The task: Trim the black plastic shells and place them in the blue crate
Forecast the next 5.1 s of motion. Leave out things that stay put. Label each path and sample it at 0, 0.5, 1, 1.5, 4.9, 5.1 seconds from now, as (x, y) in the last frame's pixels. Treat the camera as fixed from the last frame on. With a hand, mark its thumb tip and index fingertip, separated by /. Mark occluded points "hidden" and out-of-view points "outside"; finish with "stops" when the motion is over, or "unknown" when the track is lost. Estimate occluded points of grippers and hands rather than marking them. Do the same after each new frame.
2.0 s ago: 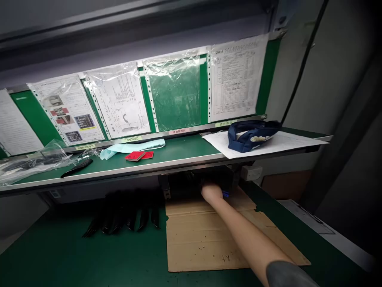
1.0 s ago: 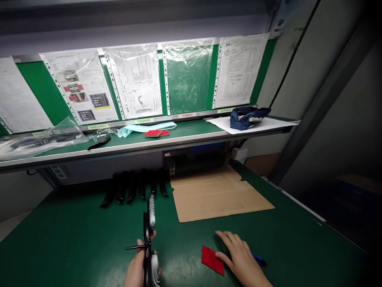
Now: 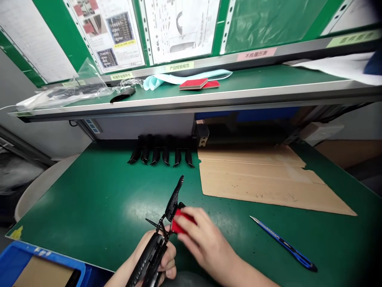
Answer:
black plastic shells on a sprue: (161, 234) (165, 238) (161, 234) (188, 236) hidden hidden
red sanding pad: (181, 222) (198, 211) (198, 237) hidden (189, 230) (197, 230)
blue utility knife: (285, 245) (285, 245) (285, 245) (285, 245) (285, 245) (264, 230)
large curved black plastic shell: hidden hidden hidden hidden (169, 239) (174, 247)
left hand: (168, 227)/(169, 248) (172, 227)/(186, 232) (168, 222)/(183, 226) (187, 247)/(174, 246) (169, 225)/(182, 226) (174, 231)/(183, 222)
right hand: (183, 238)/(174, 222) (195, 217)/(187, 204) (203, 237)/(188, 232) (191, 243)/(186, 230) (208, 224)/(206, 214) (257, 226)/(259, 219)

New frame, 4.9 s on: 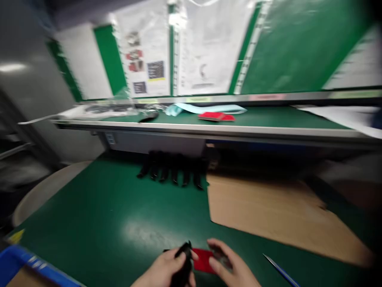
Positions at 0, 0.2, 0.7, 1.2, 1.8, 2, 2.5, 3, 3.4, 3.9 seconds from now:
blue utility knife: (283, 273) (292, 277) outside (260, 270) (258, 268) (248, 278) outside (244, 282) (262, 276) (264, 280)
large curved black plastic shell: (182, 267) (187, 278) outside outside outside outside outside outside outside outside
left hand: (184, 249)/(195, 254) (188, 258)/(195, 250) outside outside outside outside (214, 283)/outside outside/(211, 284) outside/(199, 281) outside
right hand: (223, 256)/(220, 244) (278, 269)/(279, 262) outside/(239, 286) outside outside outside outside outside/(218, 285) outside outside

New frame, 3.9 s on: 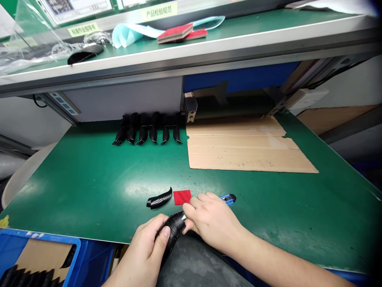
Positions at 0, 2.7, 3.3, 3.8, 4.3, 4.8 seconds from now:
blue utility knife: (216, 203) outside (229, 246) (180, 227) (199, 202) (197, 213)
large curved black plastic shell: (171, 231) (235, 249) (152, 249) (151, 224) (141, 192) (158, 194)
small curved black plastic shell: (160, 199) (160, 199) (160, 199) (160, 199) (160, 199) (168, 199)
left hand: (174, 225)/(183, 232) outside/(212, 224) (158, 281)/(147, 225) (160, 240)/(146, 211) (152, 196)/(154, 192) (167, 201)/(170, 193)
right hand: (179, 222)/(194, 217) outside/(337, 281) (173, 272)/(192, 247) (173, 239)/(182, 231) (195, 200)/(194, 212) (184, 218)/(185, 211)

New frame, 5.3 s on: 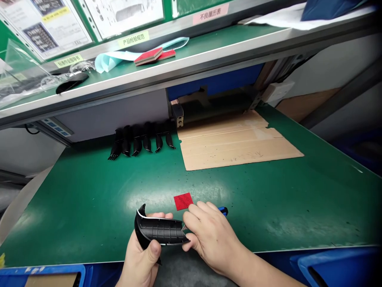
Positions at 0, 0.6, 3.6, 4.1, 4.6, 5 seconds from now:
blue utility knife: (215, 214) (189, 224) (193, 147) (206, 146) (212, 197) (209, 189)
black plastic shells on a sprue: (164, 138) (164, 138) (166, 138) (169, 140) (147, 186) (128, 211)
right hand: (184, 246)/(190, 231) (189, 238)/(188, 233) (170, 147)/(176, 147) (183, 147)/(184, 151) (182, 212)/(187, 203) (191, 206)/(185, 190)

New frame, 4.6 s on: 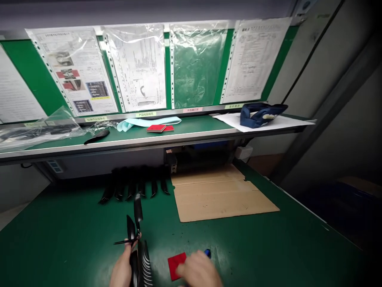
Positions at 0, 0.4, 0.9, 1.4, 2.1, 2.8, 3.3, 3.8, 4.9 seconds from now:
red sanding pad: (177, 265) (177, 265) (168, 244) (151, 254) (164, 224) (155, 258) (161, 257) (169, 264) hidden
blue utility knife: (206, 254) (203, 245) stops
black plastic shells on a sprue: (136, 241) (112, 278) (119, 278) (126, 283) (127, 279) outside outside outside (142, 253)
left hand: (133, 235)/(141, 234) (128, 251)/(151, 245) (133, 257)/(148, 262) (139, 270)/outside (137, 261)/(150, 270) (139, 266)/outside (145, 280)/(159, 277) (150, 277)/outside (136, 257)/(138, 269)
right hand: (178, 276)/(182, 264) (186, 270)/(179, 247) (170, 258)/(164, 239) (156, 276)/(141, 262) (167, 238)/(158, 227) (162, 259)/(147, 253) (165, 264)/(151, 264) (165, 272)/(158, 254) (152, 257)/(152, 240)

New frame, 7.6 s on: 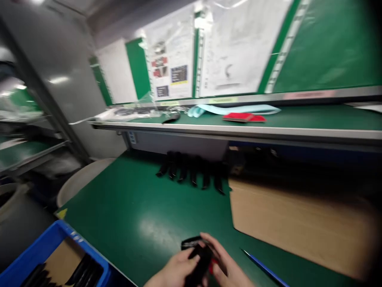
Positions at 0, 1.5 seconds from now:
red sanding pad: (213, 266) (227, 262)
blue utility knife: (266, 269) (263, 279)
large curved black plastic shell: (199, 265) outside
left hand: (197, 252)/(207, 255) outside
right hand: (216, 260)/(209, 235) outside

